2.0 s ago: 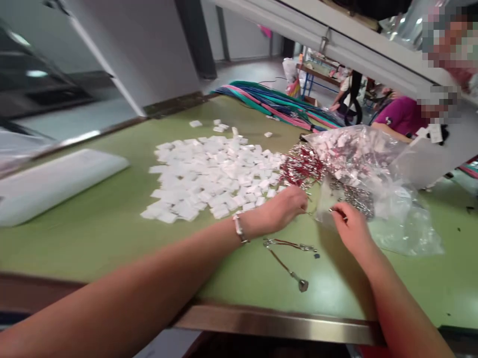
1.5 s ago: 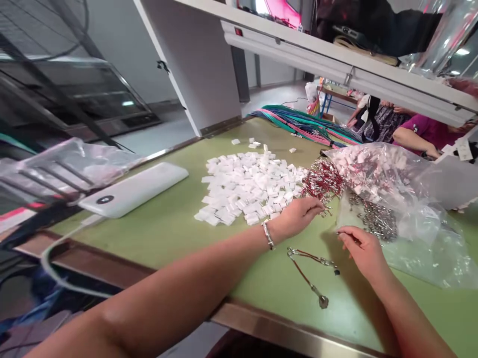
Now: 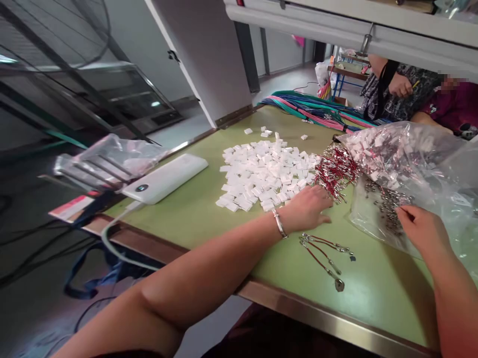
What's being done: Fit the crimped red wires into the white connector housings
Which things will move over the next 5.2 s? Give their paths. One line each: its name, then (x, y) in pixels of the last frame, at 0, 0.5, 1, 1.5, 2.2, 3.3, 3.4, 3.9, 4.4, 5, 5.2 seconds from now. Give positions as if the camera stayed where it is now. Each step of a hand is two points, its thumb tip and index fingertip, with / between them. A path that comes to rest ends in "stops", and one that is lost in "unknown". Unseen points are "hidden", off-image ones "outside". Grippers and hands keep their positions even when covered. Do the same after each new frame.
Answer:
red wire with metal ends: hidden hidden hidden hidden (322, 177) (320, 174) (319, 173) (322, 183) (310, 174) (331, 206) (340, 215)
small metal terminal: hidden hidden (377, 204) (369, 206) (372, 205) (362, 217) (361, 218) (355, 216) (349, 232) (342, 227) (358, 215)
left hand: (332, 216)/(329, 211) (319, 197)/(317, 200) (312, 202)/(314, 208) (327, 196)/(329, 200) (325, 174)/(327, 178) (324, 169)/(325, 172) (320, 166)/(321, 169) (324, 172)/(321, 176) (313, 168)/(313, 170) (349, 206)/(342, 214) (353, 225)/(344, 232)
right hand: (395, 213)/(395, 217) (383, 214)/(381, 216) (384, 214)/(378, 208) (375, 216)/(367, 209) (379, 216)/(370, 207) (369, 221)/(361, 220) (369, 222)/(361, 220) (359, 221)/(353, 222) (350, 235)/(345, 238) (345, 230)/(340, 229) (360, 223)/(355, 220)

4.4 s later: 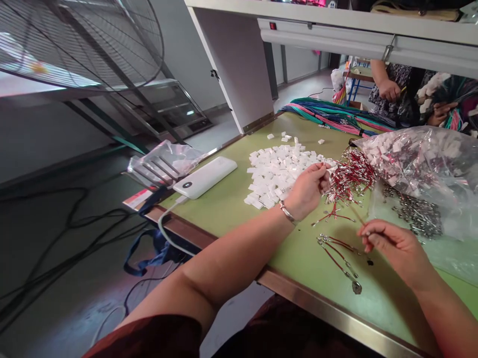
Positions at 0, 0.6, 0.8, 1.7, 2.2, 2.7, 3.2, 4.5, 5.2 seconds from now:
red wire with metal ends: (328, 177) (348, 208) (356, 217) (354, 242) hidden hidden hidden hidden hidden
red wire with metal ends: hidden hidden hidden hidden (354, 233) (355, 210) (353, 207) (358, 230) hidden
small metal terminal: (366, 234) (359, 229) (374, 218) (360, 244) hidden hidden hidden hidden hidden
small metal terminal: hidden hidden hidden hidden hidden hidden (387, 224) (363, 233) hidden
left hand: (330, 172)/(331, 173) (366, 209)/(358, 216) (370, 228)/(360, 234) (352, 237)/(353, 245) (355, 237)/(341, 241) (359, 212)/(356, 224) (360, 212)/(353, 222) (360, 232)/(357, 239) (358, 214)/(355, 220)
right hand: (367, 237)/(361, 239) (361, 232)/(356, 231) (377, 226)/(371, 223) (362, 243)/(368, 258) (415, 236)/(417, 237) (395, 220)/(394, 222) (390, 228)/(389, 230) (362, 236)/(366, 251) (392, 215)/(390, 219)

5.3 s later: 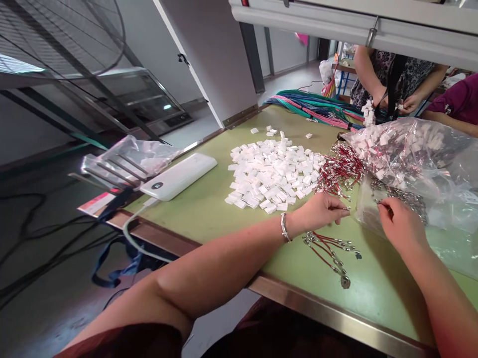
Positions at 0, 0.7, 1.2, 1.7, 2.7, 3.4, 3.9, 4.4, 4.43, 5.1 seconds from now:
red wire with metal ends: (341, 209) (345, 221) (330, 231) hidden hidden hidden hidden hidden hidden hidden
red wire with metal ends: hidden hidden (338, 193) (337, 201) (347, 218) (347, 235) (333, 230) (333, 230) (333, 230) hidden
red wire with metal ends: hidden hidden hidden hidden hidden hidden hidden (338, 201) (338, 201) (346, 216)
small metal terminal: (378, 202) (352, 222) hidden hidden hidden hidden hidden hidden hidden hidden
small metal terminal: hidden hidden hidden (386, 214) (356, 220) (351, 236) (354, 238) (354, 238) (354, 238) hidden
left hand: (348, 213)/(343, 221) (346, 224)/(343, 230) (343, 196)/(339, 207) (343, 204)/(335, 215) (351, 220)/(341, 232) (350, 236)/(345, 238) (325, 210)/(321, 210) (335, 201)/(332, 206) (335, 200)/(332, 205) (350, 219)/(343, 229)
right hand: (377, 208)/(375, 210) (354, 226)/(352, 233) (354, 232)/(350, 234) (390, 218)/(389, 222) (361, 222)/(356, 221) (352, 237)/(357, 251) (395, 212)/(396, 215) (390, 211)/(389, 213) (391, 210)/(390, 212) (362, 220)/(358, 221)

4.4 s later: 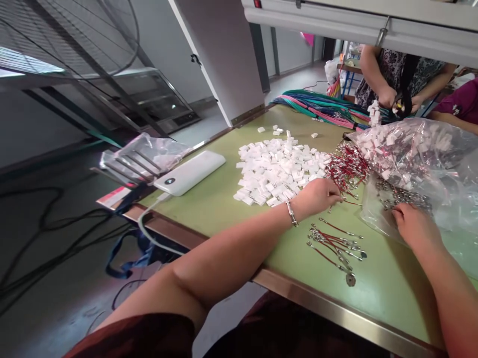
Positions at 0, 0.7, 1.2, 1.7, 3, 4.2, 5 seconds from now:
red wire with metal ends: (344, 200) (353, 215) (354, 233) hidden hidden hidden hidden
red wire with metal ends: hidden hidden (345, 209) (351, 214) (355, 211) (337, 228) hidden
small metal terminal: hidden (364, 214) (358, 234) hidden hidden hidden hidden
left hand: (342, 199)/(338, 204) (357, 218)/(349, 228) (345, 231)/(344, 235) (349, 213)/(349, 217) (359, 214)/(355, 223) (338, 208)/(335, 210) (349, 194)/(351, 195)
right hand: (398, 211)/(396, 213) (369, 220)/(365, 220) (361, 235)/(363, 245) (393, 214)/(390, 218) (375, 215)/(370, 217) (395, 212)/(393, 220) (393, 203)/(391, 203)

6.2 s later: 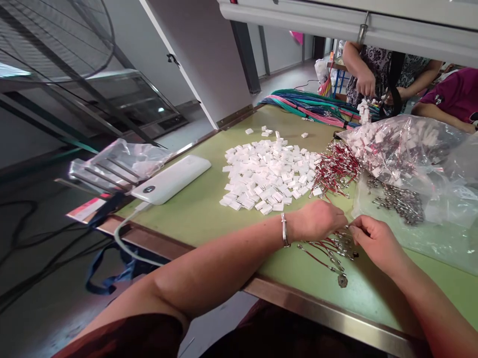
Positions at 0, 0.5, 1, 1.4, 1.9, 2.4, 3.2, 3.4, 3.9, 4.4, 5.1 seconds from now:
red wire with metal ends: hidden (339, 194) (337, 188) (344, 201) (348, 211) (348, 217) hidden hidden hidden hidden hidden
red wire with metal ends: hidden hidden hidden hidden hidden hidden hidden hidden hidden (335, 185) (348, 193)
small metal terminal: hidden hidden hidden (367, 201) (355, 212) (354, 218) hidden hidden hidden hidden hidden
left hand: (341, 225)/(339, 230) (336, 212)/(334, 210) (337, 187)/(337, 191) (345, 202)/(346, 204) (349, 211)/(350, 218) (346, 215)/(346, 221) (318, 194)/(326, 199) (319, 193)/(323, 201) (314, 190)/(317, 192) (323, 188)/(334, 188) (341, 192)/(351, 196)
right hand: (351, 226)/(355, 237) (383, 204)/(379, 206) (376, 204)/(377, 207) (371, 206)/(369, 205) (358, 214)/(356, 218) (358, 219)/(358, 227) (368, 217)/(364, 223) (372, 216)/(369, 222) (394, 204)/(394, 205) (384, 201)/(383, 203) (368, 211)/(365, 211)

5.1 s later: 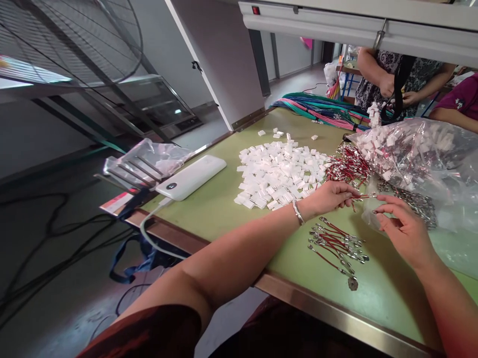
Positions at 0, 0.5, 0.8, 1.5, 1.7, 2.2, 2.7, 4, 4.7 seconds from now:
red wire with metal ends: (358, 196) (361, 210) (357, 207) (358, 213) (357, 209) (354, 211) (354, 214) hidden hidden
red wire with metal ends: hidden hidden hidden hidden hidden hidden hidden (353, 216) (360, 235)
small metal terminal: (375, 212) (365, 211) (373, 209) (363, 212) (376, 208) (367, 211) (362, 216) hidden hidden
small metal terminal: hidden hidden hidden hidden hidden hidden hidden (376, 215) (364, 236)
left hand: (351, 195)/(361, 198) (361, 213)/(363, 219) (363, 211)/(358, 219) (357, 213)/(354, 224) (360, 212)/(353, 223) (356, 212)/(346, 225) (356, 215)/(353, 225) (359, 220)/(349, 231) (349, 241)/(349, 243)
right hand: (379, 214)/(375, 214) (369, 215)/(365, 216) (378, 213)/(376, 212) (366, 217)/(361, 216) (379, 213)/(373, 211) (371, 218)/(366, 218) (368, 220)/(364, 221) (379, 216)/(378, 218) (363, 235)/(368, 249)

